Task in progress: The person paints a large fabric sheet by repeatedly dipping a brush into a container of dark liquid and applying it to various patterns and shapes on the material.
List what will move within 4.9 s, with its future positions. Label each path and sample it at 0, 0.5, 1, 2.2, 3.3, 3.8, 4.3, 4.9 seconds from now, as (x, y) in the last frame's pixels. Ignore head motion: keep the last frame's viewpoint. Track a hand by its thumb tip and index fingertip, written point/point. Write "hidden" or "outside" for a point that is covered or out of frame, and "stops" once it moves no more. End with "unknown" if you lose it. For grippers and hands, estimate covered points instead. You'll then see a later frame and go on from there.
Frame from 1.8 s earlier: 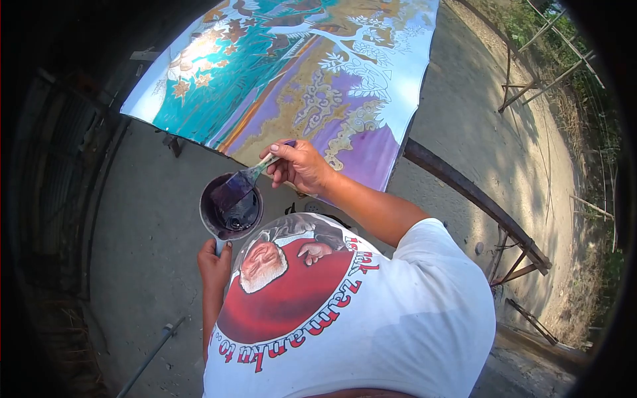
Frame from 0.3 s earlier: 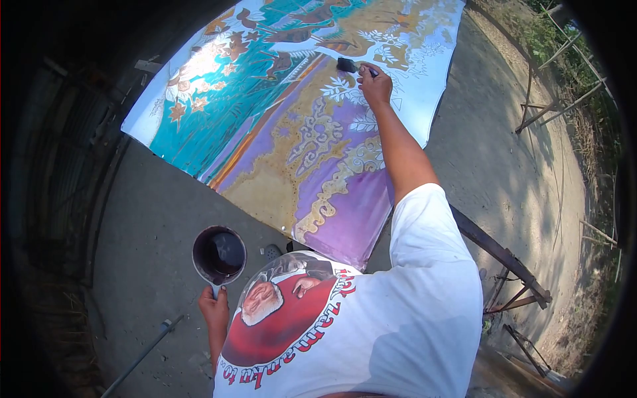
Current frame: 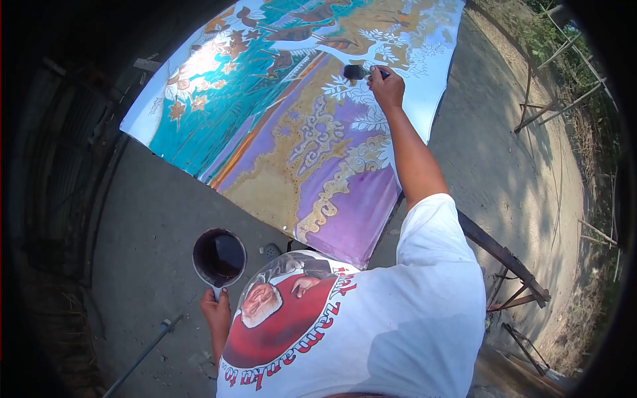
flat paintbrush with purple-tipped handle: (365, 73) (368, 71) (404, 54) (310, 154) (401, 63) (393, 60) (399, 65) (383, 64)
plastic dye cup with handle: (219, 259) (218, 260) (219, 261) (216, 248) (168, 249) (166, 256) (170, 244) (183, 262)
left hand: (223, 287)/(222, 297) (222, 287)/(221, 298) (223, 288)/(221, 298) (214, 275)/(213, 283) (174, 272)/(174, 280) (174, 280)/(173, 287) (176, 270)/(175, 277) (191, 288)/(189, 295)
right hand: (370, 65)/(370, 66) (387, 68)/(378, 71) (436, 68)/(420, 62) (361, 144)/(339, 148) (418, 66)/(410, 66) (410, 58)/(403, 61) (412, 63)/(405, 65) (399, 62)/(391, 64)

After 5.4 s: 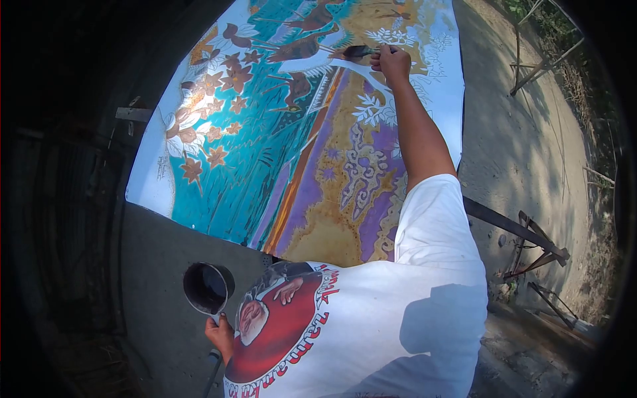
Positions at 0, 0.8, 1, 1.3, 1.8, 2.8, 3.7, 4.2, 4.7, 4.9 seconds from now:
flat paintbrush with purple-tipped handle: (368, 51) (382, 47) (369, 54) (388, 41) (369, 50) (362, 50) (384, 58) (394, 67) (402, 68) (397, 74)
right hand: (381, 42)/(375, 47) (384, 37)/(387, 37) (375, 40)/(374, 45) (395, 32)/(399, 36) (378, 37)/(374, 42) (367, 35)/(370, 44) (384, 36)/(390, 47) (396, 45)/(400, 60) (405, 44)/(409, 56) (402, 50)/(404, 61)

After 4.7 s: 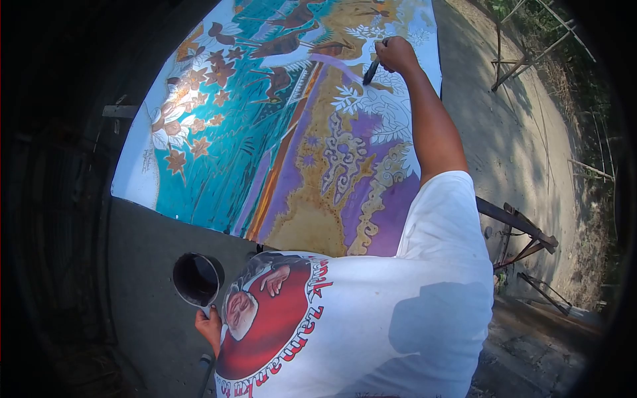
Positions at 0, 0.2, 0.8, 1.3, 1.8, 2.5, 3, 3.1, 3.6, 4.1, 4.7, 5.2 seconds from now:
flat paintbrush with purple-tipped handle: (375, 64) (371, 70) (383, 50) (369, 53) (370, 53) (391, 66) (185, 244) (190, 254) (203, 255) (337, 90) (352, 74) (360, 78)
plastic dye cup with handle: (198, 280) (198, 278) (199, 283) (198, 281) (198, 282) (195, 274) (190, 256) (192, 251) (198, 259) (180, 255) (171, 256) (181, 246)
left hand: (211, 303)/(211, 312) (211, 303)/(211, 309) (212, 306)/(213, 314) (211, 305)/(212, 313) (210, 306)/(211, 313) (206, 299)/(206, 308) (197, 290)/(197, 297) (200, 284)/(198, 292) (203, 287)/(200, 294) (188, 277)/(187, 285) (181, 274)/(183, 281) (189, 266)/(190, 273)
right hand: (378, 41)/(382, 53) (376, 47)/(377, 57) (390, 35)/(391, 42) (381, 38)/(378, 48) (375, 39)/(378, 45) (392, 49)/(397, 53) (191, 240)/(186, 230) (195, 253)/(188, 244) (213, 232)/(211, 239) (367, 96)/(353, 94) (370, 70)/(364, 73) (376, 72)/(368, 76)

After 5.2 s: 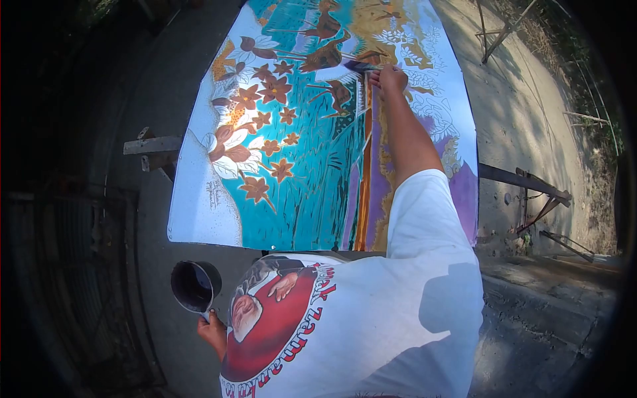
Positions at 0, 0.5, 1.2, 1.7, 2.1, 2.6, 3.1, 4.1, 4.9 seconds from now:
flat paintbrush with purple-tipped handle: (367, 68) (370, 70) (370, 66) (356, 76) (344, 81) (344, 80) (355, 78) (364, 77) (367, 74)
plastic dye cup with handle: (196, 287) (200, 293) (205, 297) (209, 298) (212, 294) (212, 294) (212, 296) (213, 298) (213, 301)
left hand: (210, 307)/(212, 313) (215, 312)/(218, 318) (221, 316)/(223, 321) (225, 316)/(228, 322) (226, 314)/(228, 319) (227, 314)/(229, 316) (227, 316)/(229, 317) (228, 317)/(230, 321) (229, 320)/(231, 323)
right hand: (385, 60)/(377, 65) (389, 63)/(382, 66) (386, 58)/(380, 63) (375, 62)/(369, 68) (358, 69)/(350, 75) (359, 67)/(353, 72) (365, 65)/(361, 73) (370, 58)/(371, 70) (369, 56)/(372, 65)

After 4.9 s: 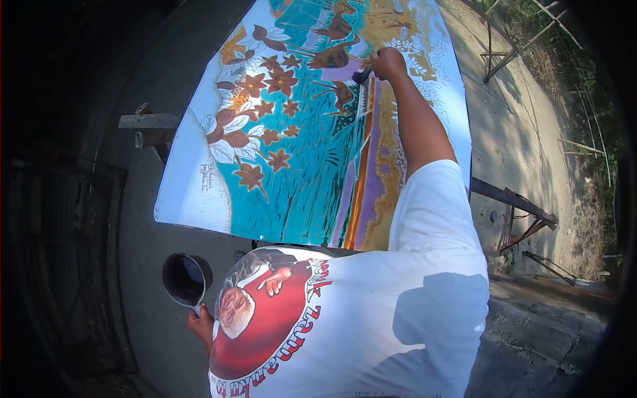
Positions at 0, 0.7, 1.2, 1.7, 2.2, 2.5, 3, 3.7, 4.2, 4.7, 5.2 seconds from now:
flat paintbrush with purple-tipped handle: (367, 70) (376, 68) (377, 61) (366, 76) (366, 71) (371, 75) (369, 74) (376, 66) (176, 264) (218, 244) (413, 114)
plastic dye cup with handle: (186, 280) (186, 280) (186, 277) (186, 275) (187, 279) (188, 280) (188, 279) (186, 272) (183, 253) (200, 250) (191, 271)
left hand: (200, 301)/(201, 305) (201, 302)/(203, 306) (200, 300)/(202, 304) (200, 297)/(202, 300) (201, 299)/(203, 306) (201, 301)/(204, 306) (200, 299)/(203, 303) (195, 296)/(196, 298) (188, 283)/(187, 291) (205, 281)/(203, 290) (200, 295)/(200, 302)
right hand: (372, 53)/(374, 62) (376, 51)/(379, 60) (383, 42)/(386, 55) (375, 52)/(374, 62) (373, 50)/(376, 62) (379, 50)/(381, 63) (378, 54)/(377, 68) (406, 56)/(398, 61) (184, 266)/(180, 256) (234, 225)/(230, 230) (431, 111)/(422, 111)

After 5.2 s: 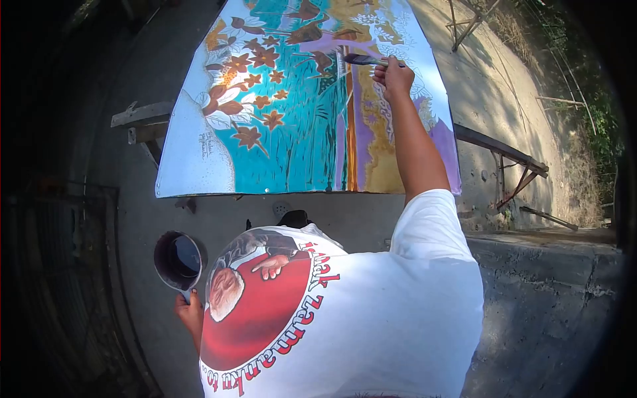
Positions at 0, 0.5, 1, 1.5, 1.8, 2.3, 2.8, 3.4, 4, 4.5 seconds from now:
flat paintbrush with purple-tipped handle: (373, 61) (358, 61) (355, 63) (177, 219) (174, 241) (267, 111) (368, 71) (370, 78) (368, 61) (388, 59)
plastic dye cup with handle: (179, 262) (179, 273) (183, 262) (179, 251) (181, 242) (179, 250) (173, 271) (179, 261) (183, 264) (186, 258)
left hand: (192, 286)/(193, 293) (193, 295)/(195, 303) (196, 287)/(198, 295) (188, 284)/(190, 295) (191, 273)/(190, 286) (190, 280)/(190, 288) (188, 295)/(190, 304) (193, 287)/(194, 295) (197, 289)/(198, 294) (199, 284)/(199, 290)
right hand: (390, 54)/(381, 57) (366, 41)/(364, 50) (361, 43)/(360, 53) (189, 213)/(182, 203) (181, 242)/(174, 235) (310, 93)/(292, 100) (385, 61)/(377, 66) (388, 63)/(382, 69) (382, 45)/(377, 52) (410, 51)/(400, 55)

